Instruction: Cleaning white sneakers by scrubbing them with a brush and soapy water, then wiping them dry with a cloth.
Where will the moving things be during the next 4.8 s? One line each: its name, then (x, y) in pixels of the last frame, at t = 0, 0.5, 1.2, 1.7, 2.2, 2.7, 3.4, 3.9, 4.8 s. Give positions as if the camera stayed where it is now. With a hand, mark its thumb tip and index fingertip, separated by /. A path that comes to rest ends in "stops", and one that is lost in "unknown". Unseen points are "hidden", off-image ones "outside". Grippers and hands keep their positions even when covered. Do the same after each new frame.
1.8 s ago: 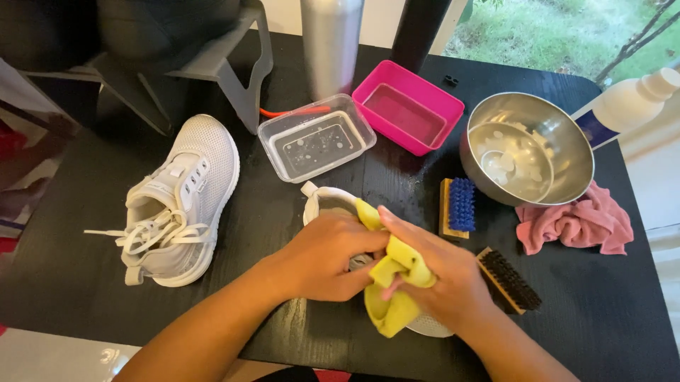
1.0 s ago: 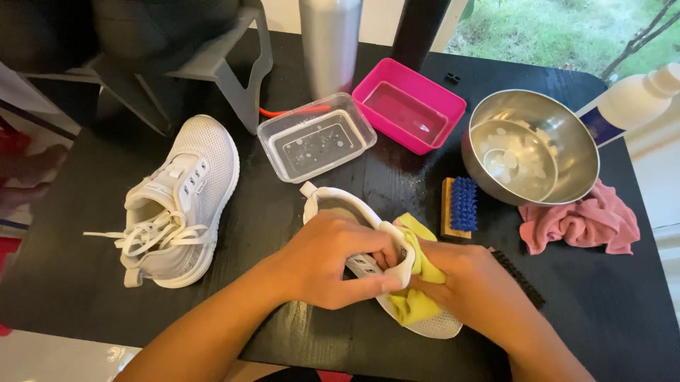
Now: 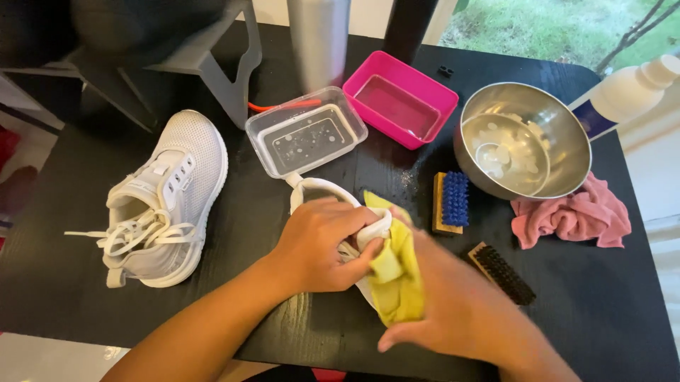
white sneaker without laces: (359, 249) (368, 260) (363, 260) (366, 262) (369, 259) (366, 261) (370, 266) (374, 268) (370, 255)
yellow cloth: (395, 265) (424, 239) (391, 238) (432, 247) (420, 249) (405, 263) (586, 287) (631, 283) (631, 283)
wooden brush with black bristles: (501, 273) (501, 273) (501, 273) (501, 273) (501, 273) (501, 273) (501, 273) (512, 311) (511, 138)
left hand: (379, 241)/(380, 219) (368, 240)/(383, 236) (365, 243)/(380, 248) (366, 238)/(378, 250) (369, 249)/(387, 255) (376, 258)/(370, 257) (354, 257)/(373, 245) (371, 260)/(365, 251) (346, 226)/(371, 223)
right hand: (376, 352)/(388, 222) (423, 318)/(430, 190) (373, 289)/(392, 195) (422, 282)/(434, 200) (425, 234)/(423, 214) (403, 261)/(399, 233) (577, 305)/(635, 260) (488, 293)/(518, 262) (508, 145)/(514, 117)

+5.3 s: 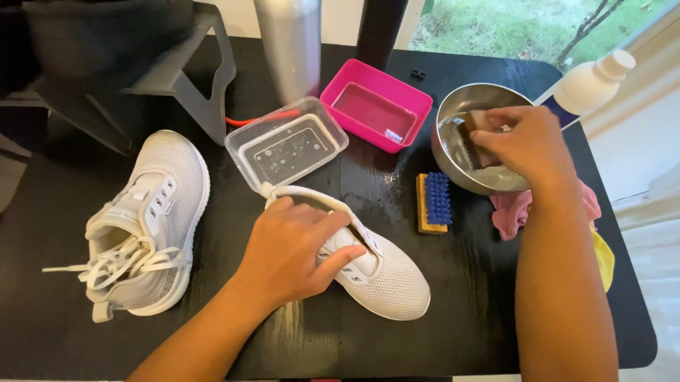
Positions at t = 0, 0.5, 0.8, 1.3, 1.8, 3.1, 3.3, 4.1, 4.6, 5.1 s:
wooden brush with black bristles: (483, 138) (481, 141) (481, 143) (490, 148) (573, 84) (556, 133) outside outside (574, 127) (656, 126)
left hand: (363, 249)/(343, 226) (347, 255)/(346, 220) (352, 231)/(342, 227) stops
right hand: (478, 137)/(483, 118) (470, 139)/(478, 121) (472, 143)/(475, 122) (475, 138)/(480, 121) (573, 89)/(640, 31) (518, 138)/(550, 102) (629, 134)/outside (611, 155)/outside (545, 133)/(584, 95) (612, 143)/(634, 119)

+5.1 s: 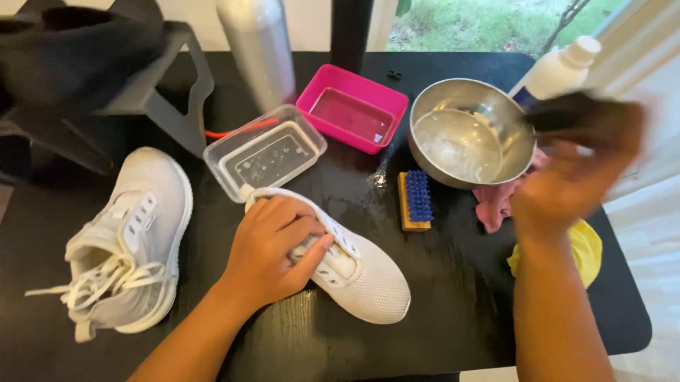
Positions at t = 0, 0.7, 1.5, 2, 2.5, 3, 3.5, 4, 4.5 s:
white sneaker without laces: (337, 259) (333, 258) (306, 262) (301, 271) (299, 256) (309, 253) stops
wooden brush with black bristles: (574, 119) (517, 123) (408, 95) (334, 75) (264, 145) (264, 151) (254, 158) (260, 113) (256, 77)
left hand: (329, 236)/(318, 237) (329, 237)/(319, 235) (314, 238)/(299, 236) (296, 227)/(270, 235) (299, 229)/(274, 238) (309, 231)/(280, 243) (311, 231)/(281, 244) (308, 229)/(278, 243) (306, 226)/(278, 240)
right hand: (574, 134)/(593, 109) (514, 146)/(539, 121) (532, 144)/(540, 136) (341, 97)/(340, 32) (269, 160)/(258, 136) (265, 161)/(256, 138) (255, 162)/(245, 146) (263, 127)/(264, 89) (264, 85)/(263, 53)

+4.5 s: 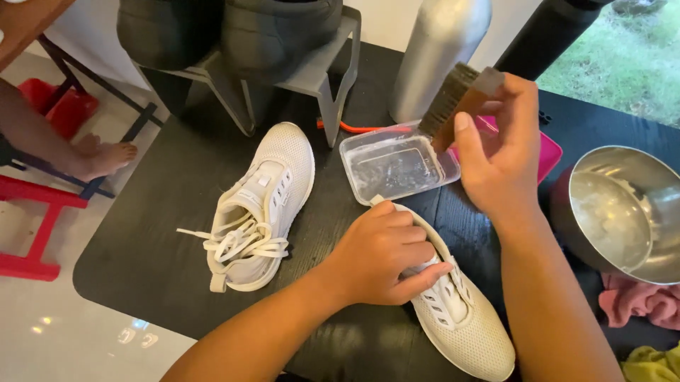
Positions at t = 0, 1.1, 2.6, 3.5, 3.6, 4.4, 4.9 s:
white sneaker without laces: (446, 294) (446, 297) (449, 298) (436, 298) (439, 300) (428, 303) (422, 296)
wooden brush with black bristles: (459, 104) (464, 102) (453, 116) (468, 115) (589, 74) (595, 242) (609, 349)
left hand: (450, 265)/(410, 266) (457, 283)/(406, 259) (457, 282)/(423, 257) (412, 307)/(388, 260) (417, 317)/(391, 272) (396, 352)/(406, 341) (407, 298)/(420, 300)
right hand: (464, 114)/(480, 83) (467, 118)/(492, 79) (453, 124)/(477, 87) (474, 128)/(489, 85) (593, 97)/(671, 50) (628, 269)/(654, 233) (661, 354)/(636, 285)

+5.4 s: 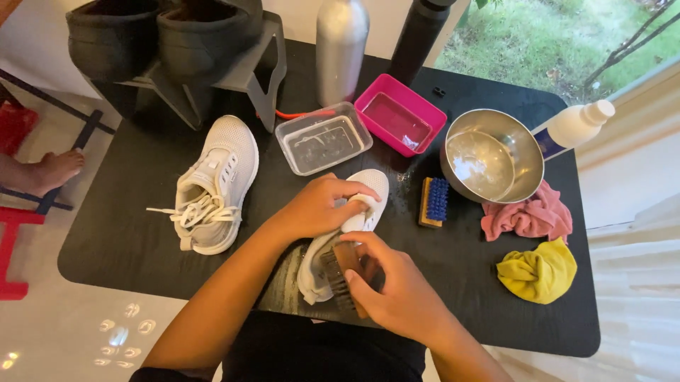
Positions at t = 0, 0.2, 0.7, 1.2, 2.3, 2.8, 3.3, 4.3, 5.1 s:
white sneaker without laces: (342, 233) (341, 232) (365, 236) (375, 234) (380, 232) (381, 233) (381, 232) (374, 229) (375, 226)
wooden brush with black bristles: (348, 276) (352, 263) (390, 252) (397, 260) (410, 265) (402, 264) (413, 253) (394, 249) (389, 240)
left hand: (364, 203)/(379, 205) (350, 210)/(372, 211) (394, 206)/(404, 214) (411, 211)/(423, 207) (400, 209)/(410, 206) (399, 213)/(410, 209) (398, 212)/(408, 209) (381, 186)/(396, 190) (384, 193)/(400, 199)
right hand: (348, 274)/(336, 243) (347, 273)/(339, 242) (394, 265)/(391, 239) (391, 272)/(390, 271) (399, 265)/(401, 281) (396, 266)/(408, 280) (415, 251)/(402, 244) (389, 275)/(385, 253) (388, 266)/(381, 250)

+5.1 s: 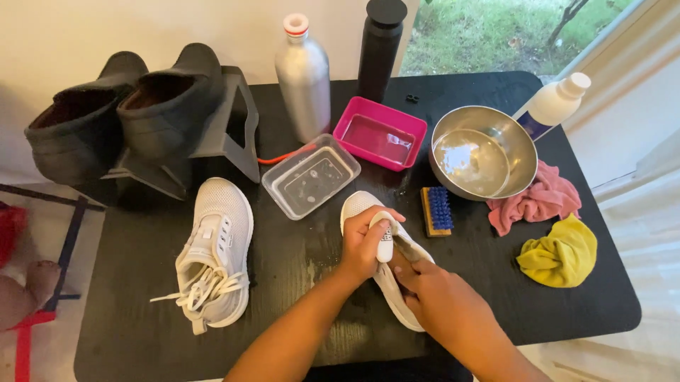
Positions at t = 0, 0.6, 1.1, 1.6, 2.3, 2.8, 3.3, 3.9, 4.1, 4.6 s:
wooden brush with black bristles: (402, 265) (399, 266) (398, 254) (399, 263) (402, 269) (397, 264) (398, 267) (402, 271) (405, 277) (413, 289)
left hand: (384, 224)/(402, 224) (380, 230)/(396, 229) (381, 227)/(397, 225) (380, 226)/(397, 224) (385, 228)/(400, 227) (384, 227)/(398, 227) (385, 230)/(401, 229) (395, 236)/(407, 234) (396, 238)/(409, 236) (397, 240)/(408, 240)
right hand: (408, 294)/(396, 277) (409, 296)/(398, 288) (401, 292)/(396, 284) (405, 292)/(390, 275) (404, 297)/(387, 262) (396, 283)/(392, 259) (403, 284)/(393, 268) (412, 290)/(397, 269) (408, 297)/(395, 272) (413, 310)/(399, 286)

